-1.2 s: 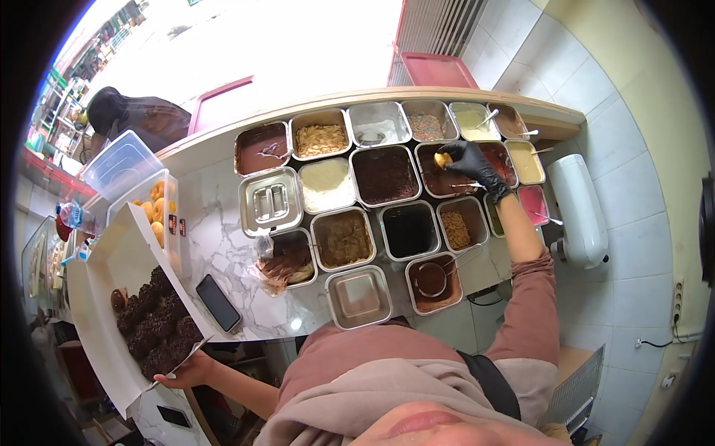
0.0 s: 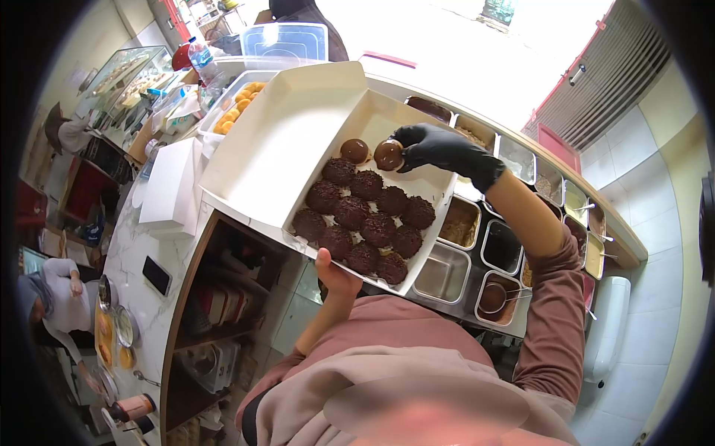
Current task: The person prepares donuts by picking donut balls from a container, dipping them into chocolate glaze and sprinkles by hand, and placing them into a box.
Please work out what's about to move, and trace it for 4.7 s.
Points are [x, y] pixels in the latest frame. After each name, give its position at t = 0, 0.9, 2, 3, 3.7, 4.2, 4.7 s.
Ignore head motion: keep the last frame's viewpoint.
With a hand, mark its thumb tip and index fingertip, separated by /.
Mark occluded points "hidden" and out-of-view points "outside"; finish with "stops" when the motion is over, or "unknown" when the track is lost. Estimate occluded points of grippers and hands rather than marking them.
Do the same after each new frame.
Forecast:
white cardboard donut box: [346, 178] [177, 168] [162, 169] [268, 111] [262, 125] [280, 131] [350, 185]
small donut ball: [389, 155] [182, 149] [164, 154] [275, 89] [272, 104] [291, 110] [390, 175]
small donut ball: hidden hidden [274, 78] [542, 223] [564, 211] [568, 204] [424, 180]
left hand: [319, 250]/[336, 215] [161, 237]/[169, 213] [150, 229]/[155, 210] [222, 176]/[231, 155] [226, 185]/[233, 163] [235, 203]/[250, 176] [301, 244]/[329, 212]
right hand: [401, 159]/[390, 149] [274, 78]/[271, 75] [274, 83]/[273, 73] [538, 226]/[541, 216] [567, 217]/[566, 207] [572, 213]/[567, 201] [435, 178]/[421, 167]

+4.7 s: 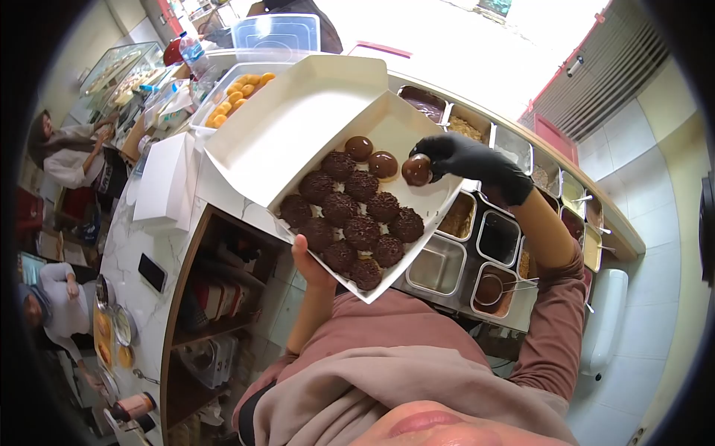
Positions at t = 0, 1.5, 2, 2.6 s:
white cardboard donut box: [341, 176] [139, 196] [152, 169] [205, 159]
small donut ball: [382, 165] [140, 184] [154, 156] [205, 136]
small donut ball: [417, 169] [154, 179] [169, 152] [226, 135]
small donut ball: hidden [237, 102] [278, 64] [556, 172]
left hand: [291, 237]/[320, 204] [128, 244]/[135, 233] [134, 226]/[143, 210] [172, 239]/[185, 202]
right hand: [428, 168]/[414, 157] [233, 104]/[239, 95] [279, 59]/[275, 59] [563, 178]/[554, 161]

